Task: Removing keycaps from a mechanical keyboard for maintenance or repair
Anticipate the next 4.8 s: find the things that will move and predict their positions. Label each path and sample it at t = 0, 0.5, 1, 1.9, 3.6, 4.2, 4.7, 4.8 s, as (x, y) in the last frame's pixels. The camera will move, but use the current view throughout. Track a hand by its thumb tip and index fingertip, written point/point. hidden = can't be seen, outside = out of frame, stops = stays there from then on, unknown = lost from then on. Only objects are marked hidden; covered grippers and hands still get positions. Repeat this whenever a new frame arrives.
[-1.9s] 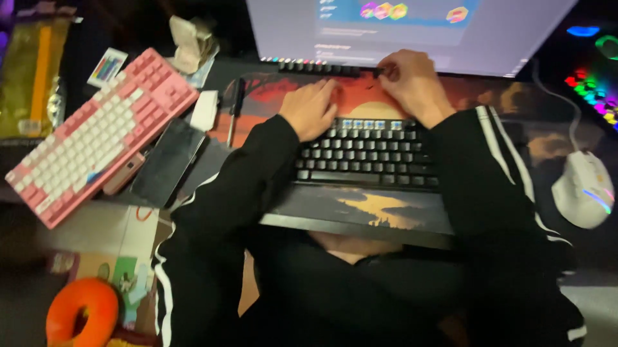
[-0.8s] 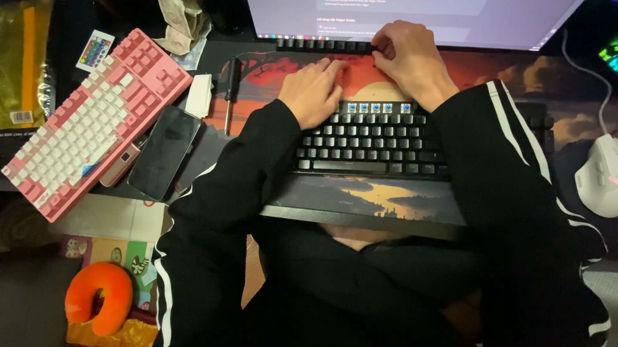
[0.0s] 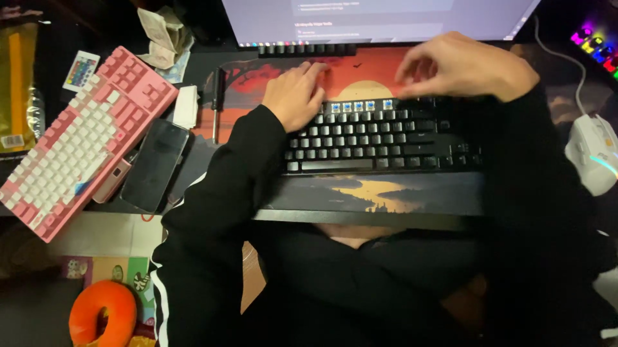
black keycap: (401, 103) (399, 103) (370, 51) (361, 49) stops
white computer mouse: (594, 154) (594, 154) (594, 154) (594, 154) (591, 144) (546, 135) stops
right hand: (399, 94)/(396, 86) (399, 116)/(404, 102) (366, 58)/(370, 50) (362, 53)/(362, 48) (561, 141)/(574, 117) (410, 114)/(412, 99) (410, 117)/(419, 103) (410, 118)/(419, 102)

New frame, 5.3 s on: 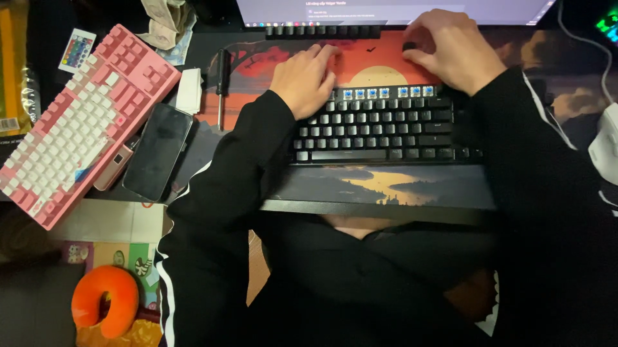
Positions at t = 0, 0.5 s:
black keycap: (410, 46) (393, 30)
right hand: (405, 54)/(410, 41) (391, 38)/(393, 29)

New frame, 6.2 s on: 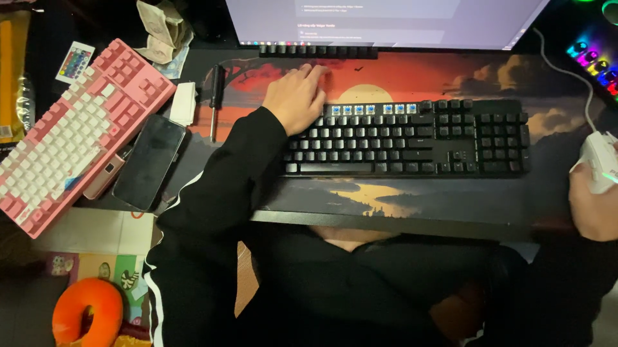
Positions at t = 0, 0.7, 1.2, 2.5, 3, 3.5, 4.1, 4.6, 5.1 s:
black keycap: (425, 106) (425, 106) (425, 106) (425, 106) (424, 104) (422, 95) (393, 51) (385, 48) (385, 49)
white computer mouse: (601, 162) (607, 161) (608, 164) (585, 150) stops
left hand: (320, 89)/(325, 72) (319, 85)/(327, 73) (295, 128)/(305, 111) (319, 170)/(303, 113) (315, 180)/(299, 114) stops
right hand: (584, 164)/(611, 145) (578, 157)/(597, 132) (582, 165)/(596, 138) (548, 145)/(561, 127) (423, 115)/(424, 98) (419, 110)/(421, 94) (387, 59)/(396, 45) (384, 54)/(386, 43) (384, 54)/(387, 46)

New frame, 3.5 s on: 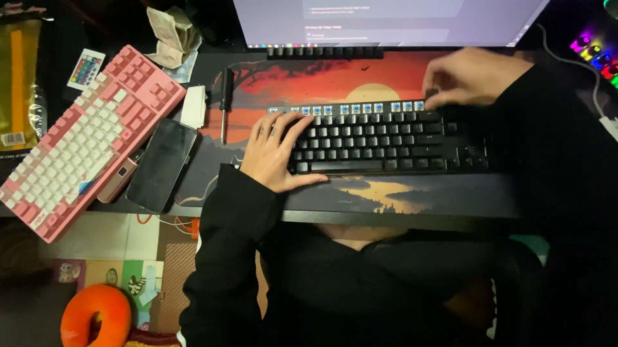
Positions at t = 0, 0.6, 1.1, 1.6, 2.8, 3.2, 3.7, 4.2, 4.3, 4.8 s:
black keycap: (431, 96) (400, 54) (393, 52) stops
black keycap: hidden hidden hidden hidden (451, 104) (416, 53) (404, 54) stops
right hand: (428, 111)/(430, 96) (395, 62)/(403, 48) (392, 57)/(394, 47) (393, 57)/(395, 50) (449, 115)/(452, 102) (412, 61)/(417, 48) (405, 60)/(408, 47) (412, 60)/(413, 49) (428, 69)/(429, 61) (460, 119)/(462, 104)

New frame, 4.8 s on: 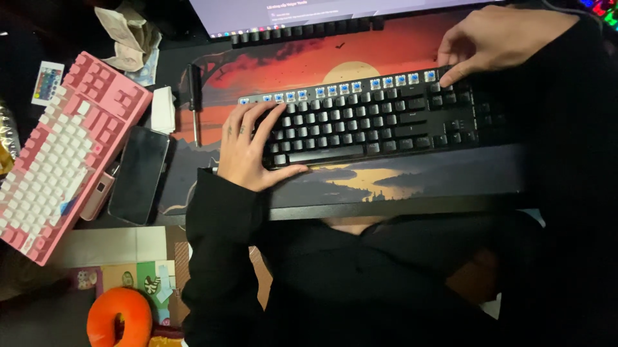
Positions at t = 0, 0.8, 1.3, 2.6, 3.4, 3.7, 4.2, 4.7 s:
black keycap: (444, 73) (439, 38) (391, 21) stops
black keycap: hidden (456, 72) (456, 72) (456, 72) (456, 72) (457, 69) (444, 40) (403, 19)
right hand: (446, 89)/(448, 71) (435, 54)/(439, 33) (386, 30)/(394, 14) (387, 27)/(389, 15) (452, 85)/(442, 67) (458, 85)/(458, 66) (443, 62)/(444, 46) (400, 26)/(409, 11)

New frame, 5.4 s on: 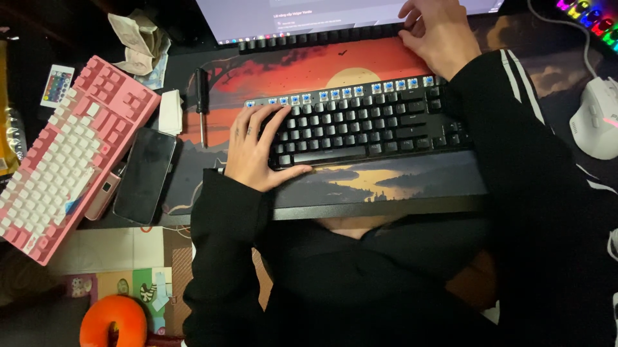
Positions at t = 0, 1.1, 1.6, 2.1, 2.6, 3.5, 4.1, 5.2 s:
black keycap: hidden (250, 111) (249, 111) (249, 121) (264, 65) (247, 67) (243, 57) (244, 58)
left hand: (312, 168)/(288, 107) (221, 131)/(226, 112) (210, 127)/(196, 109) (201, 139)/(180, 118) (234, 127)/(236, 117) (252, 72)/(238, 76) (250, 62)/(235, 65) (246, 65)/(233, 64)
right hand: (402, 32)/(402, 21) (246, 131)/(249, 105) (248, 131)/(250, 109) (247, 129)/(248, 112) (253, 75)/(263, 62) (338, 119)/(334, 100) stops

